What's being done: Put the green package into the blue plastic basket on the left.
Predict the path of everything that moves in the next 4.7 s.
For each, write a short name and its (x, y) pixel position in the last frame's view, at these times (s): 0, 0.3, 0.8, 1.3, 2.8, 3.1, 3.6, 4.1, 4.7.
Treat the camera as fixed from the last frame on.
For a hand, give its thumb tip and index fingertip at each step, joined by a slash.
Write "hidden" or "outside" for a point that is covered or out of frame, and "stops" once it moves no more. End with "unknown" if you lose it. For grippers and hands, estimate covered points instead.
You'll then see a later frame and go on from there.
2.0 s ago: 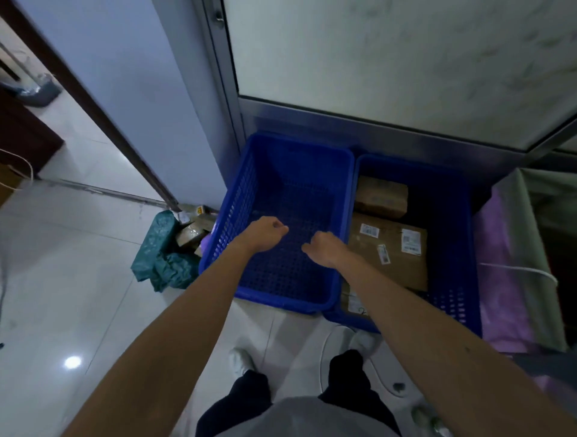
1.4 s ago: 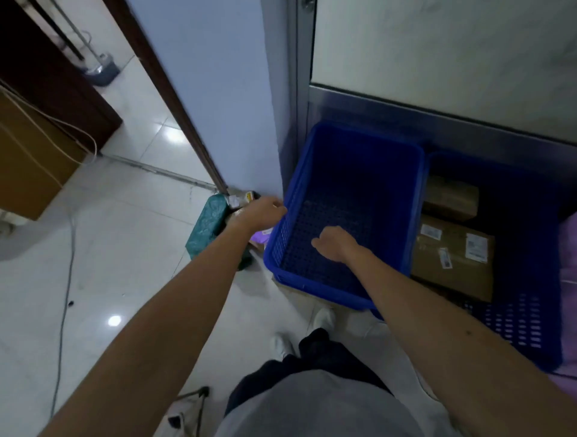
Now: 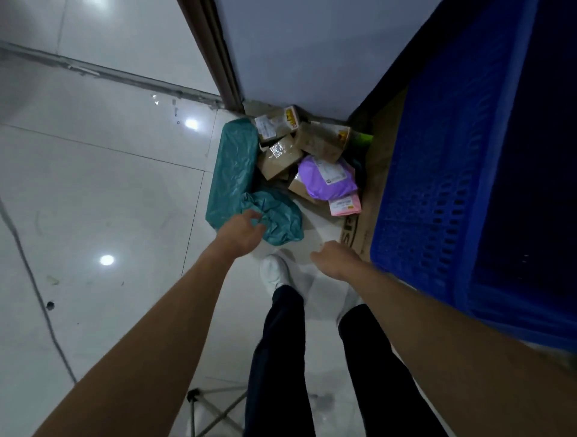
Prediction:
small green package marked 4: (277, 216) (277, 216) (279, 219) (292, 229) outside hidden hidden hidden hidden
left hand: (264, 224)/(259, 216) (264, 214)/(253, 198) (265, 218)/(260, 198) (271, 222)/(266, 215) unknown
right hand: (309, 251)/(323, 256) (299, 238)/(308, 242) (288, 226)/(289, 229) (320, 234)/(317, 240) unknown

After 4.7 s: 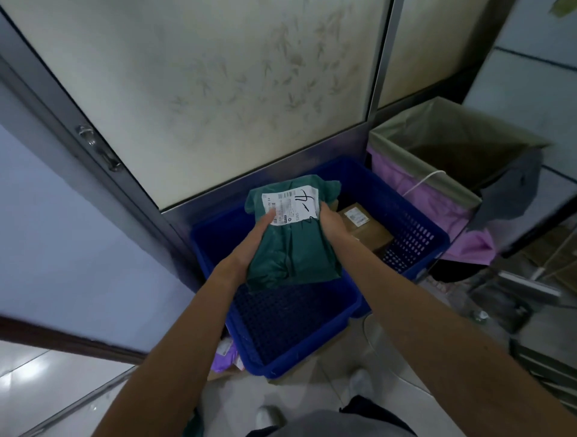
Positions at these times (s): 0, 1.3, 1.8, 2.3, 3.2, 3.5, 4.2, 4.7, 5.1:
small green package marked 4: (292, 232) (256, 258) (269, 292) (275, 313) (283, 334) (281, 329) (276, 335) stops
left hand: (276, 211)/(290, 222) (214, 241)/(213, 251) (249, 300)/(254, 307) (262, 315)/(250, 330) (273, 343)/(255, 355) (275, 336)/(268, 353) (265, 307)/(253, 312) (254, 319)/(241, 324) (200, 377)/(196, 382)
right hand: (318, 198)/(319, 211) (267, 228)/(275, 231) (278, 270)/(289, 275) (288, 303)/(296, 302) (297, 332)/(304, 333) (296, 332)/(304, 334) (301, 306)/(311, 298) (293, 303)/(305, 302) (249, 352)/(259, 349)

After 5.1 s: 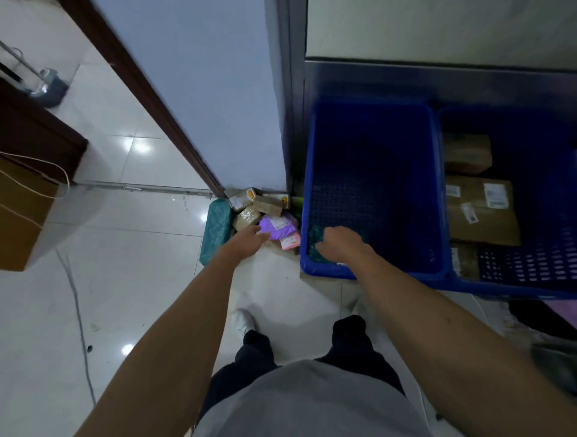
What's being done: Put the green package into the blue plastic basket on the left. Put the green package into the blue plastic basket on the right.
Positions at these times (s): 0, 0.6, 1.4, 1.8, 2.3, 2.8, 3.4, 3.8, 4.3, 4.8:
large green package: (216, 231) (216, 231) (216, 231) (216, 231) (219, 230) (218, 230) (203, 242) (188, 227) (193, 195) (236, 183)
left hand: (270, 233)/(263, 234) (205, 238)/(204, 235) (201, 253)/(200, 254) (201, 261)/(194, 260) (224, 257)/(202, 246) (224, 254)/(205, 250) (210, 252)/(186, 254) (189, 235)/(162, 238) (166, 193)/(151, 201) (180, 175)/(189, 189)
right hand: (321, 244)/(329, 248) (246, 260)/(256, 263) (229, 264)/(238, 265) (223, 268)/(226, 269) (223, 263)/(222, 258) (222, 268)/(227, 263) (211, 263)/(211, 271) (200, 249)/(204, 259) (204, 221)/(222, 234) (252, 208)/(271, 230)

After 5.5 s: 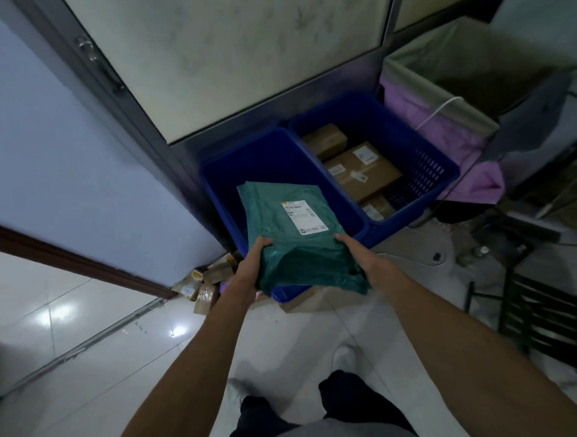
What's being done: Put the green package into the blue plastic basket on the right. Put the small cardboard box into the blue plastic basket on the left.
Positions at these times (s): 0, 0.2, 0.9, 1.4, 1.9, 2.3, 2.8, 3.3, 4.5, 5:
large green package: (298, 234) (319, 221) (356, 162) (378, 147) (373, 137) (374, 143) (370, 153) (356, 160) stops
left hand: (275, 240)/(276, 249) (297, 227)/(301, 233) (333, 160)/(338, 170) (359, 126)/(341, 156) (389, 124)/(363, 164) (374, 138)/(356, 161) (355, 151)/(347, 163) (356, 183)/(344, 180) (347, 143)/(329, 153) (295, 190)/(281, 200)
right hand: (331, 234)/(327, 251) (351, 221)/(345, 238) (387, 159)/(378, 171) (397, 142)/(387, 157) (380, 137)/(368, 157) (388, 146)/(384, 162) (382, 149)/(381, 164) (363, 171)/(363, 173) (348, 145)/(349, 157) (314, 181)/(317, 188)

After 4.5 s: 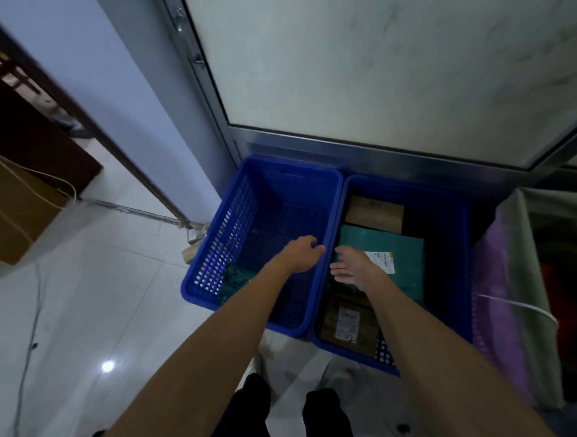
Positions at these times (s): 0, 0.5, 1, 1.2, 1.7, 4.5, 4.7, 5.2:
small cardboard box with handwriting: (206, 241) (206, 241) (206, 241) (206, 241) (206, 241) (155, 207) (150, 201) (159, 179)
left hand: (325, 246)/(312, 238) (227, 245)/(223, 241) (136, 245)/(132, 256) (136, 241)/(140, 250) (134, 228)/(131, 235) (139, 208)/(152, 207) (130, 201)/(145, 200) (140, 170)/(151, 167)
right hand: (335, 248)/(336, 258) (256, 252)/(265, 258) (183, 265)/(180, 275) (180, 263)/(179, 270) (171, 237)/(171, 244) (164, 214)/(162, 219) (160, 208)/(163, 215) (169, 186)/(174, 193)

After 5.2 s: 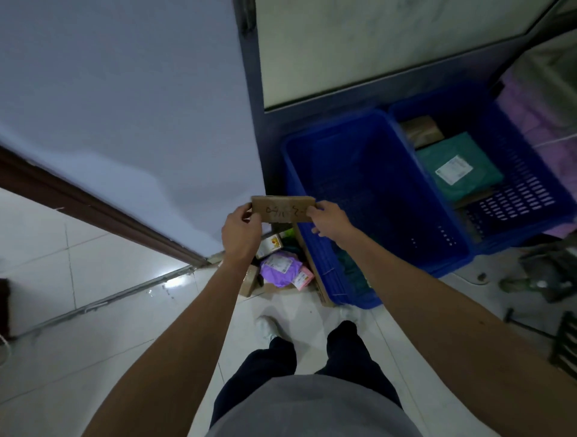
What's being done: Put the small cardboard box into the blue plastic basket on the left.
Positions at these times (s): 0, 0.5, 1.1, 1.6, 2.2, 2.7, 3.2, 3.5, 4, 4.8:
small cardboard box with handwriting: (283, 209) (346, 194) (417, 209) (403, 246) (401, 258) (401, 258) (394, 262) (394, 262) (401, 258) (401, 258)
left hand: (254, 213)/(253, 203) (323, 196)/(322, 186) (394, 208)/(381, 202) (396, 245)/(383, 239) (394, 258)/(387, 253) (393, 256)/(386, 250) (379, 261)/(378, 261) (379, 258)/(377, 258) (393, 258)/(386, 252) (348, 253)/(348, 257)
right hand: (308, 208)/(309, 212) (374, 192)/(368, 200) (436, 201)/(437, 193) (411, 244)/(410, 227) (408, 249)/(408, 236) (412, 252)/(411, 242) (404, 258)/(396, 247) (399, 259)/(397, 243) (403, 254)/(405, 243) (362, 248)/(363, 243)

